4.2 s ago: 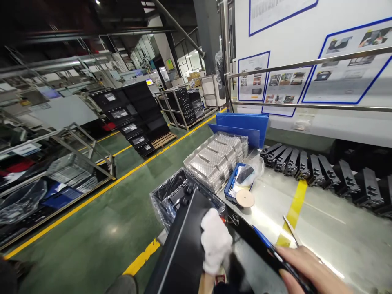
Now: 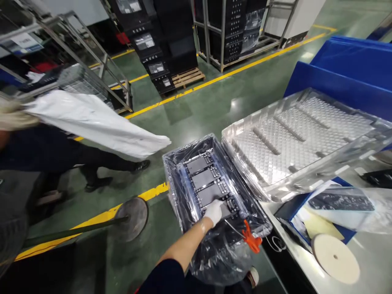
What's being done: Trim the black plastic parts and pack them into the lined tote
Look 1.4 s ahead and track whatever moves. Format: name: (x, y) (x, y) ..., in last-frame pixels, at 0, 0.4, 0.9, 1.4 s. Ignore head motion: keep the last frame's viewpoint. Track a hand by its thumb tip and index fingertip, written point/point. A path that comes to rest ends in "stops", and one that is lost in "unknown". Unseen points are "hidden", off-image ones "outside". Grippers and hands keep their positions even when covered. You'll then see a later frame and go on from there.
red-handled screwdriver: (249, 239) (246, 235) (243, 240) (240, 247)
clear plastic tote liner: (217, 237) (214, 234) (208, 231) (202, 227)

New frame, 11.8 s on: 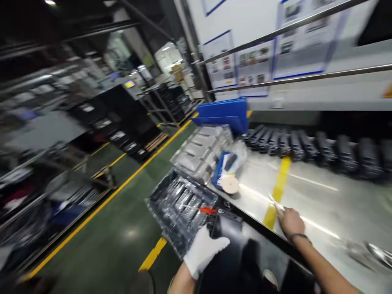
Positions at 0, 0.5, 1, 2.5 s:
black plastic housing: (223, 253) (212, 250) (222, 241) (230, 288)
slim metal trimming knife: (277, 206) (284, 223) hidden (245, 252)
left hand: (227, 240)/(225, 225) (220, 233)/(219, 224) (212, 215)/(222, 215) (212, 260)/(237, 263)
right hand: (275, 211)/(279, 211) (279, 222)/(281, 228) unknown

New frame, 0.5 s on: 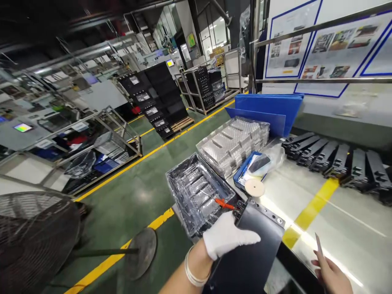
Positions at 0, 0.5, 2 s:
black plastic housing: (248, 253) (254, 246) outside
slim metal trimming knife: (322, 255) hidden (309, 283)
left hand: (263, 241)/(258, 230) (245, 215)/(257, 219) (255, 267)/(283, 284)

